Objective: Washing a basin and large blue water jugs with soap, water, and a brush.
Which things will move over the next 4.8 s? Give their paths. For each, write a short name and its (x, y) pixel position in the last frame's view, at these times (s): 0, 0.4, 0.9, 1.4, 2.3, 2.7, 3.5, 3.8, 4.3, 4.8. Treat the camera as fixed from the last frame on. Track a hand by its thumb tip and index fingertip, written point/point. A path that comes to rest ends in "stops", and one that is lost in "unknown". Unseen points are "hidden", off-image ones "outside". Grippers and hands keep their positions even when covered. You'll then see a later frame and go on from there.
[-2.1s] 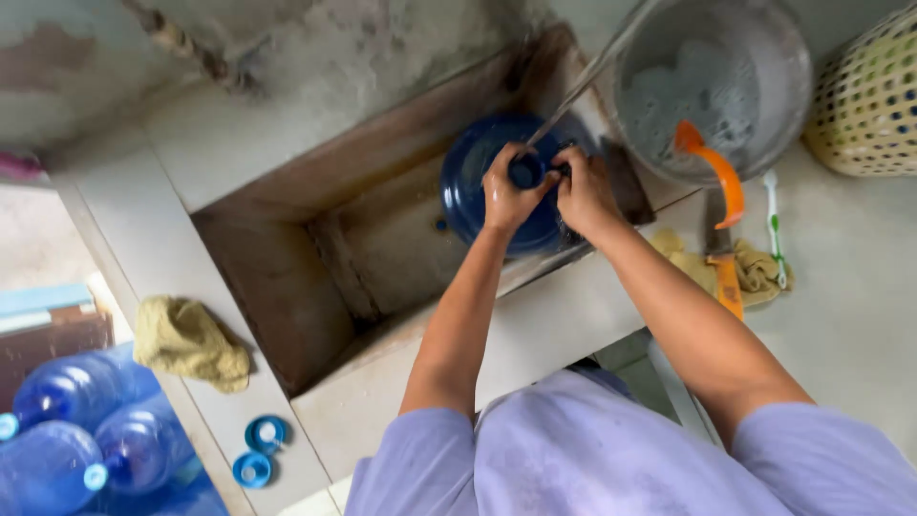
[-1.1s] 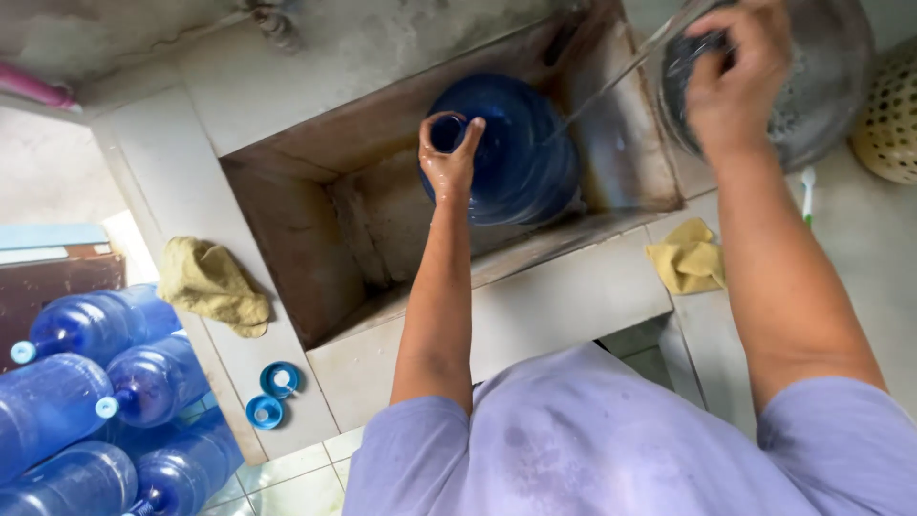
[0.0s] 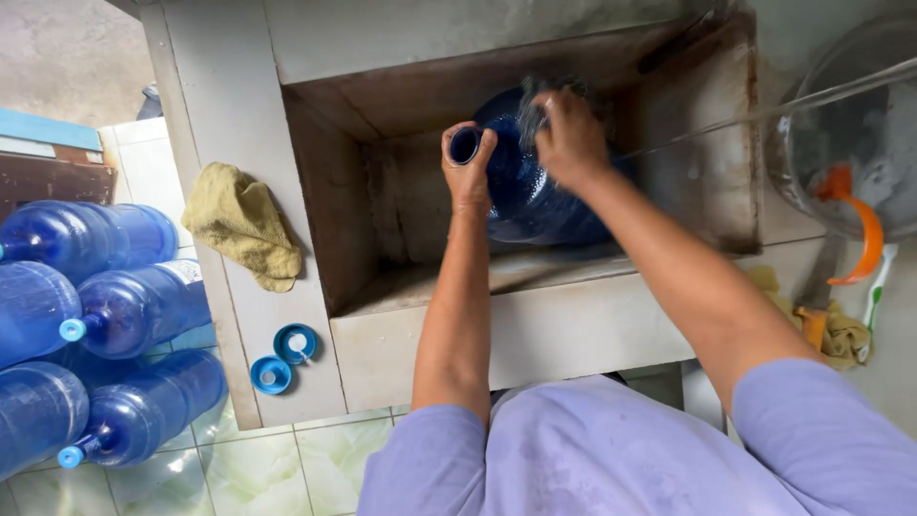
large blue water jug: (542, 169) (559, 164) (550, 157) (645, 180) (728, 226) (847, 274) outside outside outside (691, 292)
dark mesh scrubber: (539, 112) (516, 128) (607, 149) (825, 114) (887, 99) stops
long metal bottle brush with red grip: hidden hidden hidden hidden outside outside outside outside outside (882, 491)
left hand: (496, 131)/(476, 126) (477, 117)/(483, 120) (465, 112)/(488, 116) (672, 165)/(651, 143) (775, 209)/(776, 180) outside outside outside outside (807, 272)/(816, 236)
right hand: (541, 124)/(537, 98) (526, 154)/(515, 127) (613, 155)/(624, 134) (899, 132)/outside outside outside outside outside outside outside/(829, 485)

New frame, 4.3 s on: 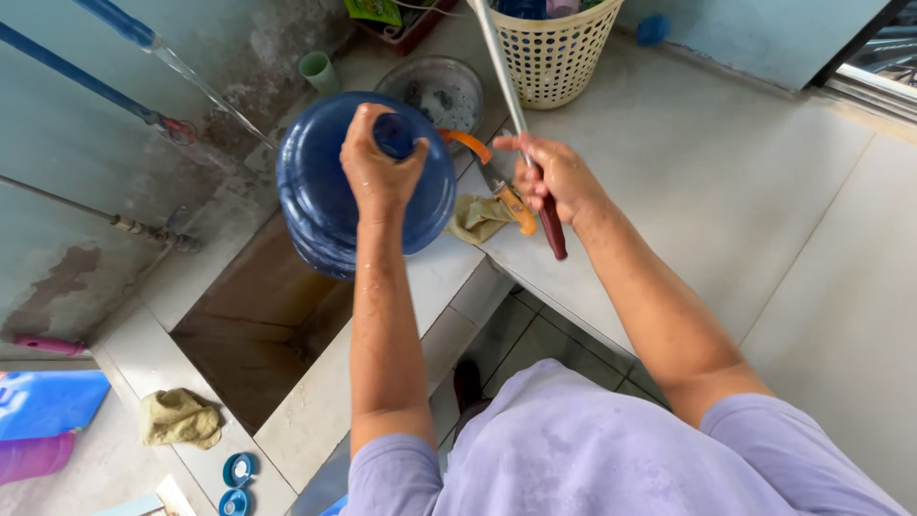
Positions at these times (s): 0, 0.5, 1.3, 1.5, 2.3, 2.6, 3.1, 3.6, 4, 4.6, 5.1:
large blue water jug: (361, 183) (310, 268) (308, 284) (276, 297) (302, 331) (304, 336) (305, 345) (299, 352) (315, 365) stops
long metal bottle brush with red grip: (502, 72) (402, 261) (368, 241) (386, 240) (439, 232) (429, 271) (391, 253) (321, 299) (329, 336) (327, 336) (408, 286)
left hand: (423, 140)/(393, 122) (337, 217)/(308, 207) (337, 252)/(317, 235) (302, 264)/(281, 249) (344, 287)/(319, 277) (346, 285)/(324, 277) (375, 299)/(355, 284) (353, 304)/(332, 294) (363, 311)/(346, 300) (372, 324)/(359, 312) (376, 316)/(363, 298)
right hand: (525, 136)/(499, 149) (460, 309)/(447, 282) (416, 296)/(417, 260) (422, 293)/(423, 257) (529, 306)/(513, 266) (513, 291)/(497, 272) (463, 240)/(435, 232) (349, 300)/(358, 284) (384, 289)/(384, 284) (388, 319)/(391, 305) (463, 242)/(473, 233)

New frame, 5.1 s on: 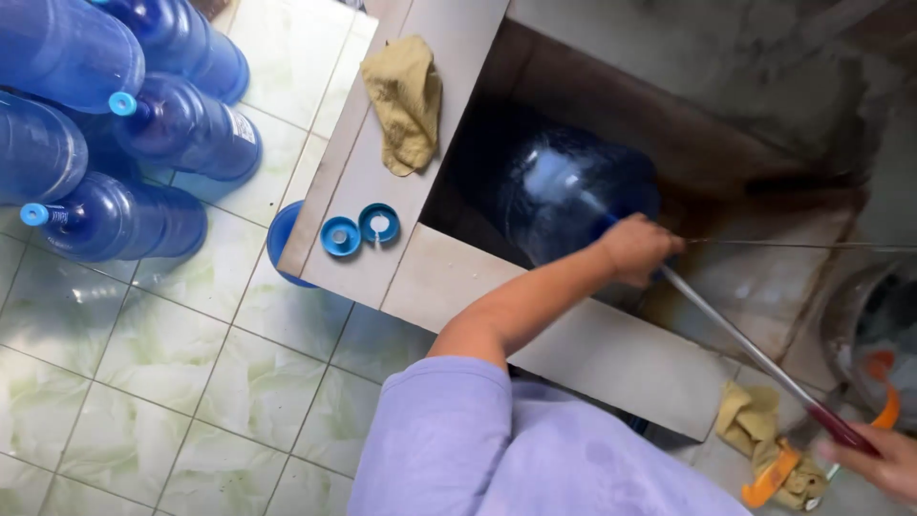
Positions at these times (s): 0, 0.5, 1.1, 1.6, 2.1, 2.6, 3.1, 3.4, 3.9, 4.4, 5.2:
large blue water jug: (562, 186) (571, 130) (607, 68) (616, 31) (594, 3) (611, 40) (622, 46) (614, 47) (616, 66) (622, 51) (608, 49)
long metal bottle brush with red grip: (705, 310) (675, 263) (617, 179) (633, 220) (642, 220) (606, 120) (625, 165) (618, 143) (619, 182) (655, 258) (645, 227)
left hand: (655, 268)/(682, 250) (703, 310)/(720, 306) (657, 242)/(686, 237) (654, 245)/(676, 240) (657, 218)/(678, 214) (669, 259)/(683, 257) (674, 245)/(718, 242) (651, 264)/(679, 261) (674, 267)/(684, 271) (679, 276)/(690, 278) (656, 258)/(672, 264)
right hand: (794, 404)/(801, 408) (711, 393)/(719, 393) (622, 325)/(649, 349) (625, 342)/(645, 363) (653, 339)/(666, 352) (618, 290)/(632, 306) (629, 332)/(646, 334) (635, 292)/(644, 309) (640, 328)/(652, 341) (650, 367)/(660, 376) (648, 340)/(658, 346)

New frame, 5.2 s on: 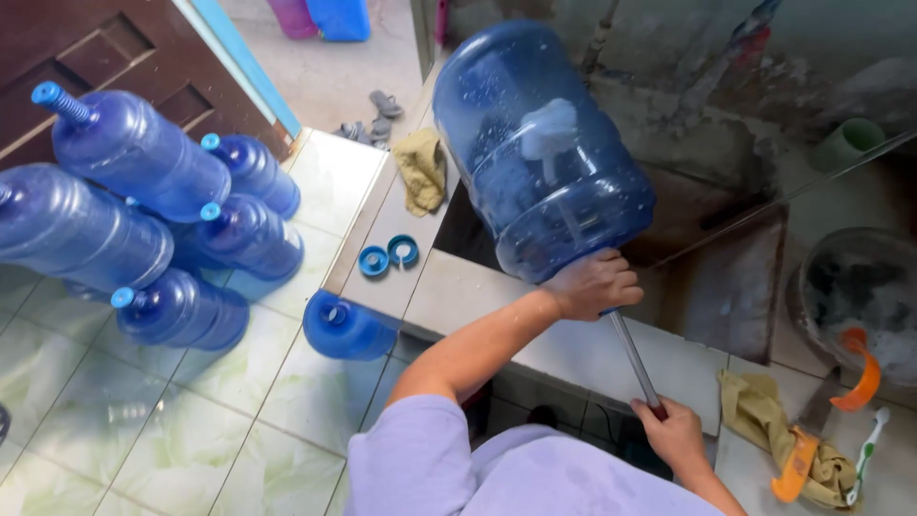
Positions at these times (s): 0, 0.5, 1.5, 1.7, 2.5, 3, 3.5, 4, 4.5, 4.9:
large blue water jug: (542, 155) (553, 166) (567, 145) (561, 142) (548, 153) (545, 159) (542, 155) (550, 154) (541, 131) (545, 136)
long metal bottle brush with red grip: (605, 294) (579, 239) (594, 225) (580, 212) (589, 217) (612, 217) (674, 289) (650, 285) (632, 303) (620, 267)
left hand: (611, 299)/(623, 298) (636, 311)/(646, 308) (633, 290)/(643, 283) (633, 293)/(652, 283) (640, 282)/(668, 264) (636, 289)/(664, 271) (625, 288)/(660, 275) (627, 296)/(659, 281) (629, 271)/(646, 264) (637, 280)/(646, 278)
right hand: (632, 394)/(644, 403) (617, 356)/(630, 362) (616, 341)/(623, 362) (640, 310)/(653, 318) (661, 297)/(664, 294) (694, 331)/(674, 335) (801, 379)/(811, 393) (709, 369)/(738, 398) (653, 395)/(664, 426) (662, 371)/(670, 396)

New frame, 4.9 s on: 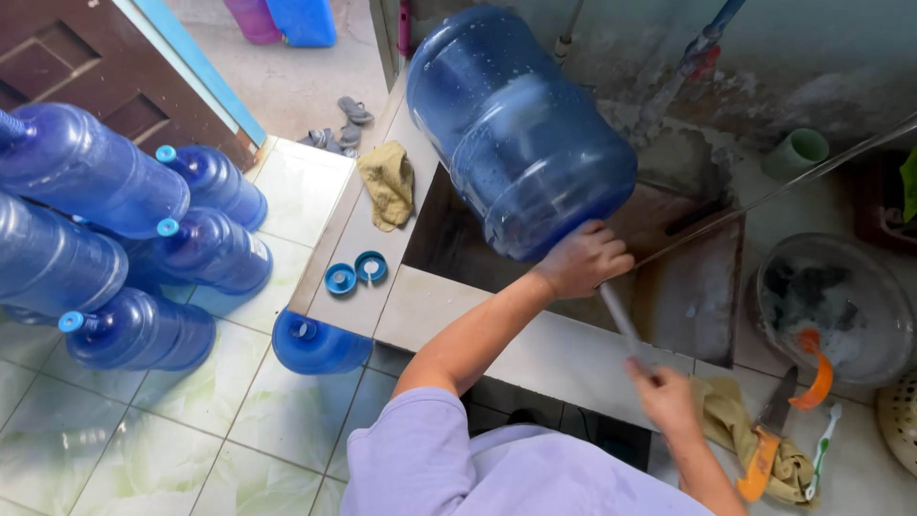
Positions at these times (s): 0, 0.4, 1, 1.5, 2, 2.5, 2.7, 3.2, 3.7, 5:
large blue water jug: (519, 136) (524, 145) (542, 129) (505, 159) (507, 152) (527, 136) (519, 142) (527, 150) (513, 155) (514, 138)
long metal bottle brush with red grip: (595, 265) (585, 265) (561, 226) (547, 240) (588, 298) (596, 283) (592, 286) (585, 251) (633, 352) (669, 302)
left hand: (610, 276)/(617, 272) (609, 278)/(620, 274) (594, 270)/(626, 255) (581, 283)/(594, 276) (592, 272)/(601, 268) (601, 270)/(621, 255) (595, 268)/(623, 254) (599, 291)/(619, 281) (597, 283)/(614, 279) (604, 264)/(614, 249)
right hand: (637, 365)/(645, 389) (620, 352)/(635, 377) (584, 333)/(597, 353) (589, 337)/(599, 353) (619, 375)/(638, 401) (623, 372)/(637, 390) (622, 373)/(638, 392) (640, 329)/(659, 343) (652, 430)/(665, 444) (754, 368)/(766, 376)

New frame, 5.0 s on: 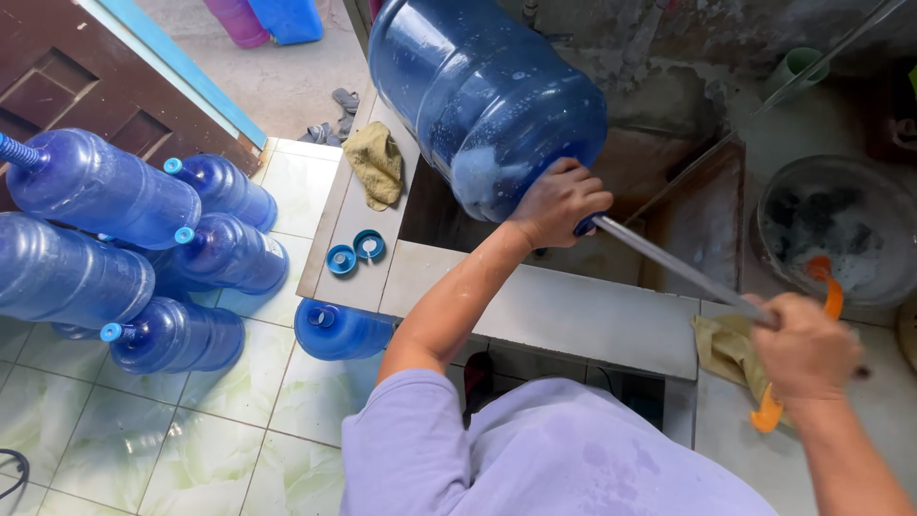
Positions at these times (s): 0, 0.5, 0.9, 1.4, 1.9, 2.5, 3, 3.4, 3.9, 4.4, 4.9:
large blue water jug: (484, 103) (504, 104) (496, 102) (484, 126) (488, 123) (476, 122) (458, 120) (461, 110) (471, 104) (466, 95) (462, 109)
long metal bottle brush with red grip: (662, 258) (615, 247) (595, 257) (615, 254) (588, 260) (581, 259) (574, 248) (616, 274) (652, 246) (622, 249) (647, 248)
left hand: (589, 225)/(597, 209) (590, 236)/(608, 227) (586, 220)/(610, 207) (575, 251)/(601, 237) (578, 257)/(601, 249) (566, 258)/(590, 245) (555, 242)/(575, 230) (576, 227)/(590, 210) (588, 216)/(598, 195) (569, 200)/(591, 176) (568, 224)/(589, 212)
right hand: (752, 316)/(764, 324) (666, 310)/(691, 333) (630, 333)/(650, 359) (678, 300)/(696, 314) (619, 336)/(643, 360) (613, 339)/(634, 360) (646, 324)/(659, 334) (657, 350)/(671, 374) (726, 312)/(745, 335) (683, 354)/(713, 385) (736, 289)/(746, 311)

